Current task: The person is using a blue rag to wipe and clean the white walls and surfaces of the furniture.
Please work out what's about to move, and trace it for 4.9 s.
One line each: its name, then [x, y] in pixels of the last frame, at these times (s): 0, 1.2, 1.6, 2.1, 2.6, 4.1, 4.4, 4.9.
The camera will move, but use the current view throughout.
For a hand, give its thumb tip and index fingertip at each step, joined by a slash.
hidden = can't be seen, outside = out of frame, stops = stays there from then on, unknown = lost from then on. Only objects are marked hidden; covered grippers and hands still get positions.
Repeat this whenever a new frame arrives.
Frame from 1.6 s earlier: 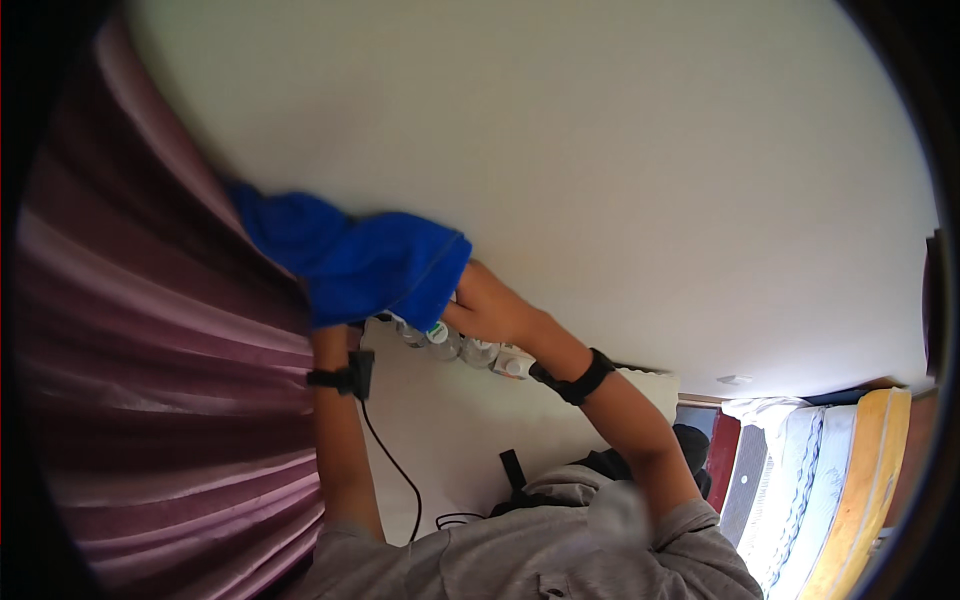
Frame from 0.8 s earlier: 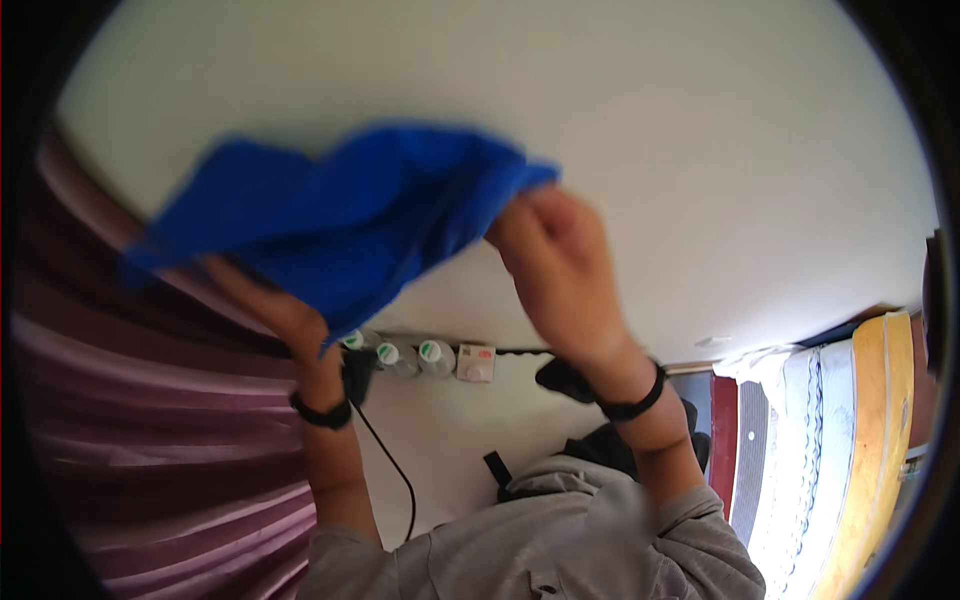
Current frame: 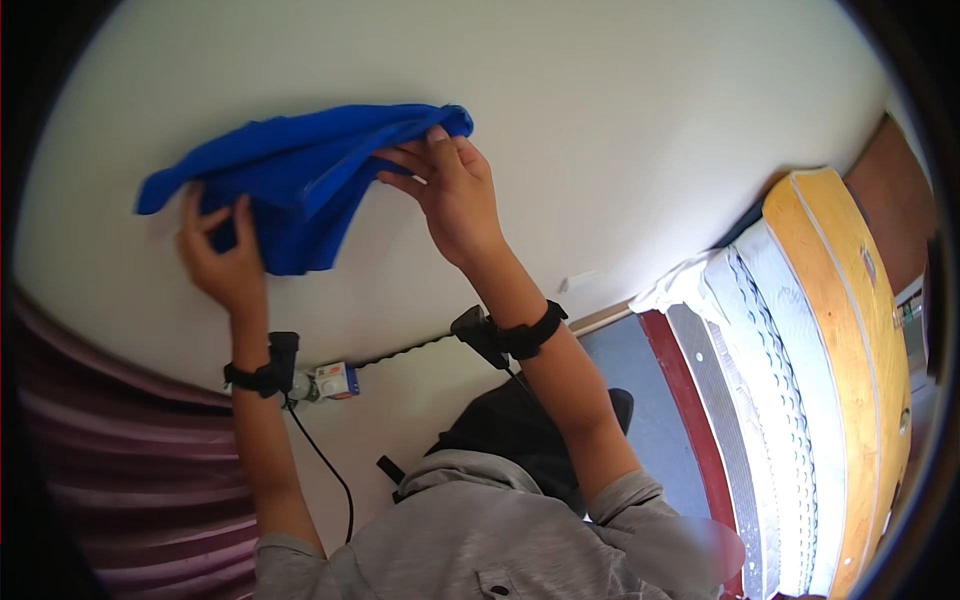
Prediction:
blue rag: [300, 168] [502, 309] [552, 298] [631, 433] [545, 513] [502, 396] [475, 396] [469, 369]
left hand: [244, 198]/[209, 193] [494, 344]/[488, 326] [538, 301]/[520, 283] [595, 587]/[550, 518] [553, 581]/[519, 579] [554, 426]/[544, 429] [515, 414]/[482, 419] [514, 367]/[482, 376]
right hand: [435, 124]/[408, 139] [553, 273]/[541, 279] [616, 303]/[585, 303] [654, 301]/[602, 327] [533, 426]/[527, 433] [542, 359]/[528, 357] [475, 385]/[448, 377] [482, 361]/[455, 356]

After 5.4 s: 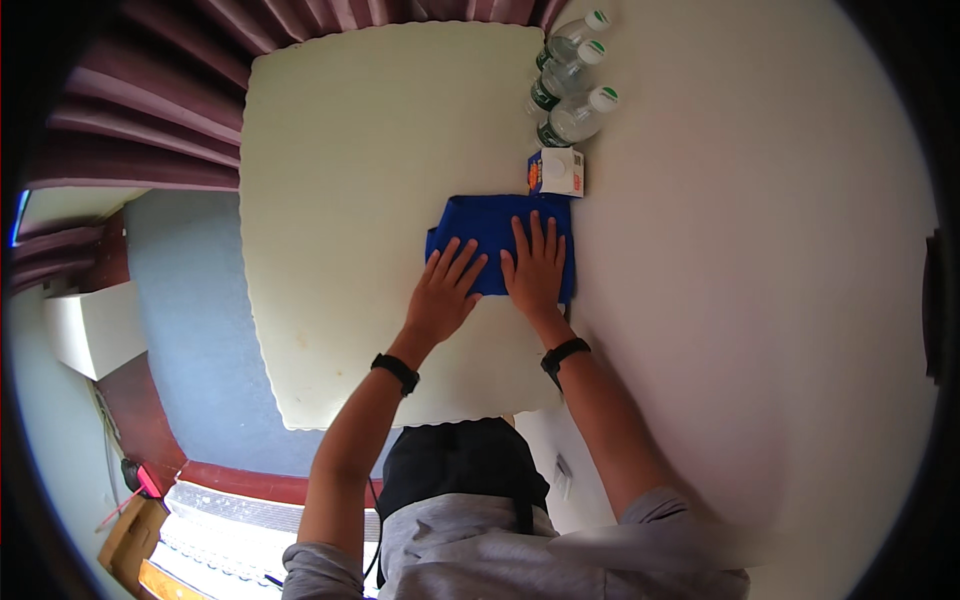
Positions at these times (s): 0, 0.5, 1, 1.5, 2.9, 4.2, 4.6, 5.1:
blue rag: [499, 240] [458, 391] [413, 181] [405, 87] [272, 117] [263, 107] [279, 113] [313, 56]
left hand: [480, 294]/[484, 256] [439, 446]/[441, 413] [395, 230]/[382, 189] [311, 200]/[296, 175] [321, 213]/[309, 182] [322, 214]/[309, 186] [306, 206]/[288, 173] [320, 76]/[315, 53]
right hand: [506, 249]/[518, 218] [457, 419]/[452, 390] [404, 205]/[418, 171] [402, 100]/[418, 70] [264, 143]/[266, 109] [243, 139]/[252, 103] [293, 135]/[291, 103] [332, 78]/[337, 53]

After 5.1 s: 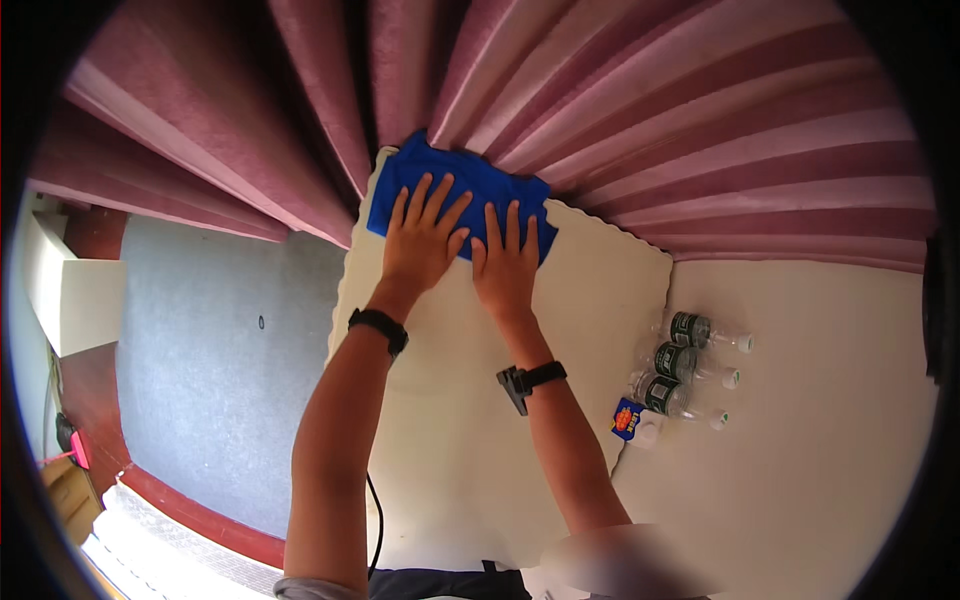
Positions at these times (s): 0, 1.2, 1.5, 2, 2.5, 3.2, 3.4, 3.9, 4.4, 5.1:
blue rag: [462, 195] [395, 268] [393, 358] [438, 477] [448, 526] [468, 439] [490, 329] [396, 269] [382, 475] [473, 524]
left hand: [464, 229]/[466, 194] [377, 310]/[366, 274] [387, 408]/[376, 374] [444, 512]/[437, 484] [439, 549]/[440, 528] [387, 477]/[375, 451] [384, 473]/[365, 443] [396, 478]/[374, 446] [371, 510]/[353, 485] [456, 545]/[467, 520]
right hand: [476, 240]/[491, 208] [392, 324]/[394, 285] [407, 412]/[400, 382] [462, 507]/[464, 502] [507, 538]/[510, 532] [449, 490]/[462, 459] [463, 385]/[487, 343] [385, 336]/[396, 289] [393, 524]/[380, 499] [474, 556]/[468, 543]

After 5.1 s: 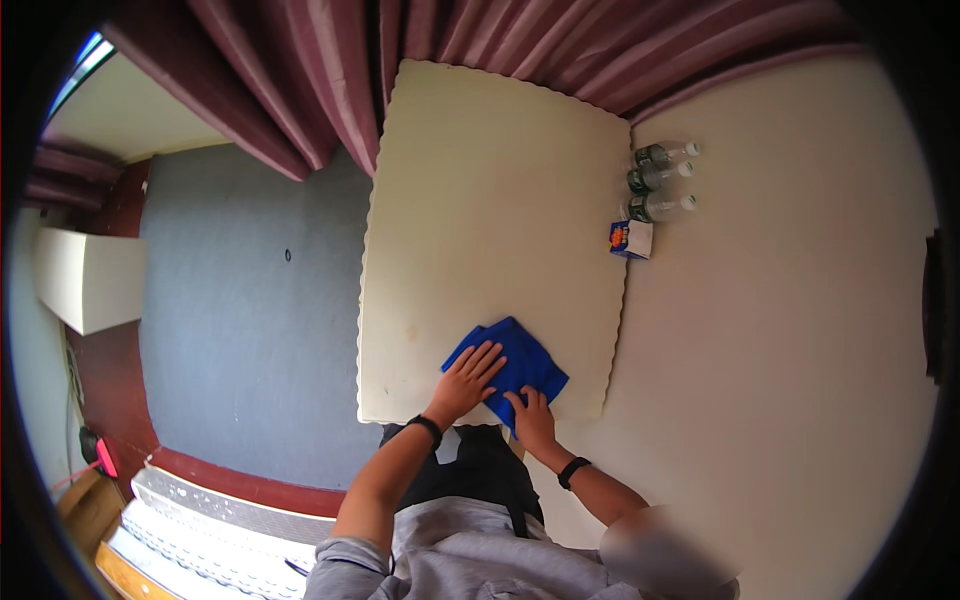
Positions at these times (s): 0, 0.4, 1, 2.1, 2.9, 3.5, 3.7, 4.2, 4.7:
blue rag: [509, 367] [479, 278] [441, 111] [405, 248] [403, 394] [503, 264] [535, 213] [451, 110] [411, 213]
left hand: [496, 391]/[503, 356] [469, 305]/[467, 266] [441, 132]/[422, 102] [395, 297]/[378, 266] [403, 424]/[371, 407] [385, 360]/[367, 343] [394, 362]/[377, 343] stops
right hand: [514, 411]/[506, 395] [491, 337]/[479, 306] [450, 153]/[444, 131] [408, 309]/[389, 277] [431, 457]/[413, 429] [476, 325]/[496, 283] [485, 253]/[519, 223] [423, 156]/[445, 127] [428, 287]/[419, 239]

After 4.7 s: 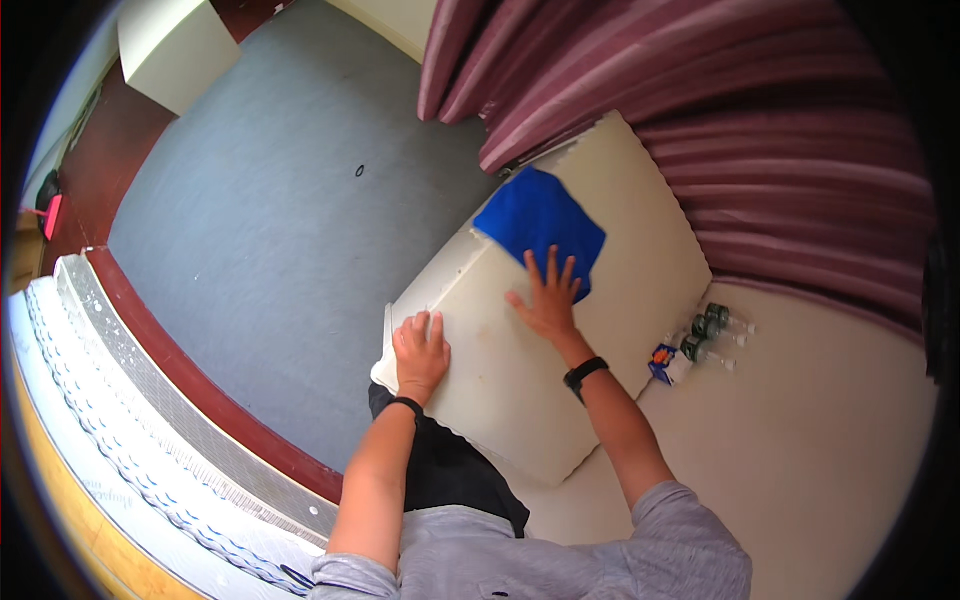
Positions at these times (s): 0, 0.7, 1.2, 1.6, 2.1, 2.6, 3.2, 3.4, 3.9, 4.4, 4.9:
blue rag: [540, 228] [451, 385] [544, 454] [543, 435] [433, 323] [481, 294] [559, 286] [554, 287] [589, 198] [492, 368] [600, 231]
left hand: [440, 340]/[438, 315] [428, 385]/[418, 372] [532, 455]/[525, 467] [434, 455]/[431, 446] [323, 539]/[322, 531] [268, 511]/[263, 498] [186, 304]/[186, 291] [218, 190]/[227, 182] [440, 36]/[445, 44] [479, 33]/[481, 37] [436, 13]/[434, 16]
right hand: [507, 297]/[528, 253] [452, 455]/[457, 429] [538, 463]/[556, 459] [542, 431]/[567, 433] [425, 338]/[457, 332] [491, 308]/[500, 326] [544, 293]/[540, 288] [543, 286]/[535, 284] [566, 190]/[557, 193] [491, 345]/[469, 349] [576, 209]/[580, 231]

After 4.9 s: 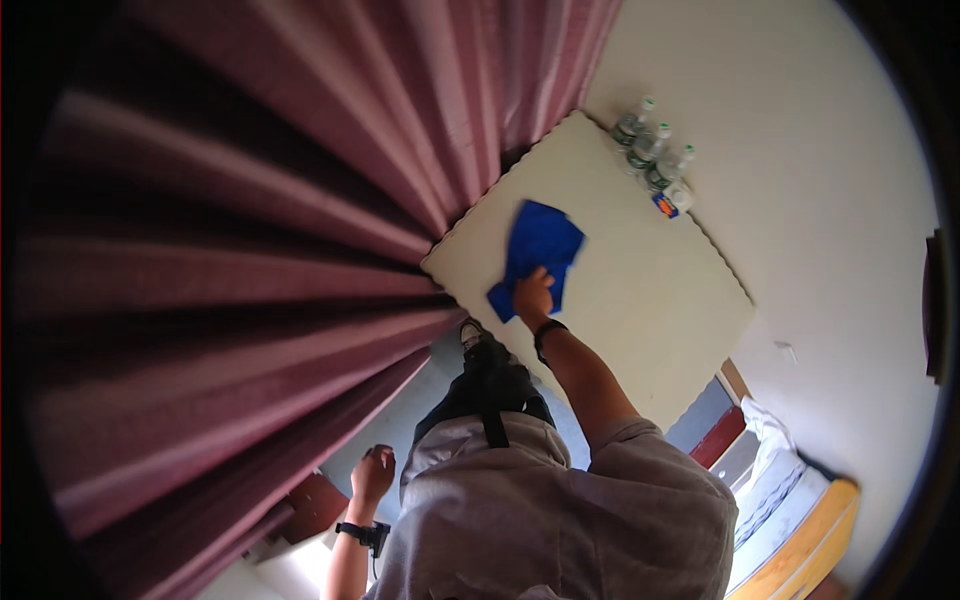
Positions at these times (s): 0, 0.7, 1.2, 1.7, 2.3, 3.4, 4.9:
blue rag: [537, 255] [536, 374] [595, 415] [493, 288] [630, 445] [494, 404] [588, 431]
left hand: [389, 455]/[389, 451] [427, 434]/[428, 429] [444, 475]/[450, 465] [383, 508]/[383, 501] outside outside [560, 429]/[563, 418]
right hand: [519, 283]/[538, 277] [552, 387]/[553, 377] [606, 421]/[610, 414] [495, 295]/[500, 283] [651, 449]/[656, 443] [511, 420]/[512, 407] [607, 449]/[603, 445]

